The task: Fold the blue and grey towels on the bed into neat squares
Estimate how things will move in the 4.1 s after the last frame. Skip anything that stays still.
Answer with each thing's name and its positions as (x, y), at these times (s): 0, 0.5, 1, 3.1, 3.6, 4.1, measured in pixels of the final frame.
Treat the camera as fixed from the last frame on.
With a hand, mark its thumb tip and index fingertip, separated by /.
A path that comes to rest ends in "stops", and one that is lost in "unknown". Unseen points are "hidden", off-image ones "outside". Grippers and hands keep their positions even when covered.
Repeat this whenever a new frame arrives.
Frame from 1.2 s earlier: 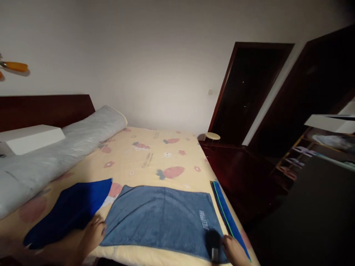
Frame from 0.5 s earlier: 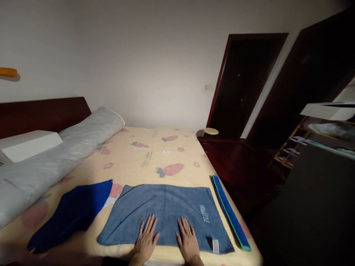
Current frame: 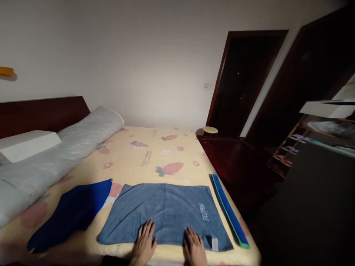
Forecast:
grey-blue towel with white lettering: (164, 214) (164, 214) (164, 214) (164, 214) (164, 208) (166, 203)
left hand: (152, 237)/(155, 223) (146, 232)/(149, 219) (158, 225)/(163, 212) (124, 190)/(124, 189) (122, 184)/(123, 186) (140, 188)/(141, 182)
right hand: (185, 240)/(184, 231) (187, 236)/(185, 226) (172, 226)/(170, 214) (197, 196)/(200, 189) stops

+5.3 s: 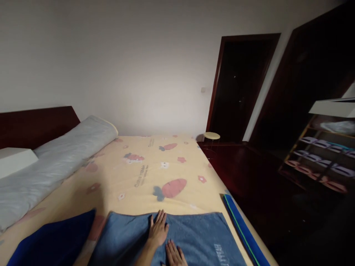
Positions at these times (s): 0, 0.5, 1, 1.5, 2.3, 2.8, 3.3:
left hand: (165, 226)/(166, 213) (162, 249)/(166, 233) (156, 258)/(162, 243) (148, 238)/(151, 226) (121, 229)/(121, 219) unknown
right hand: (166, 258)/(163, 244) (181, 258)/(180, 244) (190, 259)/(185, 250) (192, 241)/(190, 234) (206, 225)/(208, 213) (212, 226)/(216, 215) (212, 226)/(215, 215)

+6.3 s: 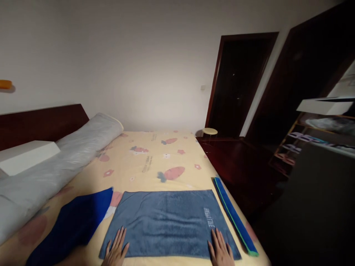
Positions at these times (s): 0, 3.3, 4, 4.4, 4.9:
left hand: (126, 245)/(126, 231) (131, 243)/(139, 225) (138, 236)/(138, 223) (158, 231)/(160, 219) (132, 235)/(132, 222)

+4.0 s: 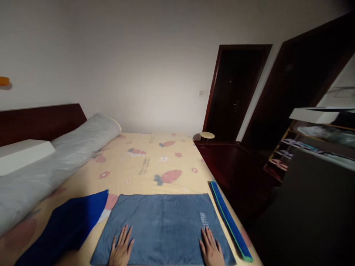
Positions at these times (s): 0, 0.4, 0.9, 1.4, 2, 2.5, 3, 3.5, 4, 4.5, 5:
left hand: (132, 242)/(132, 228) (152, 237)/(156, 223) (126, 241)/(127, 227) (115, 240)/(112, 227) (151, 242)/(152, 227) (150, 244)/(152, 229) unknown
right hand: (200, 242)/(201, 229) (171, 236)/(172, 223) (202, 235)/(205, 224) (194, 236)/(196, 224) (170, 244)/(169, 230) (165, 239)/(163, 225) (170, 207)/(171, 199) (165, 212)/(164, 202) (196, 203)/(198, 195) (199, 202)/(202, 196) (202, 202)/(207, 197)

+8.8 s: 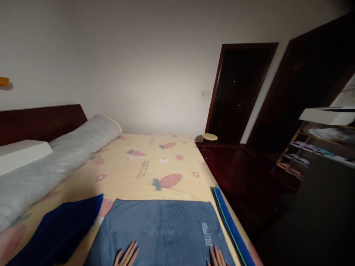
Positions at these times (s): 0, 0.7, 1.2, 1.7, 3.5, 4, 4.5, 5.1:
grey-blue towel with white lettering: (161, 234) (161, 234) (161, 234) (161, 234) (160, 236) (162, 234) (151, 226) (162, 210)

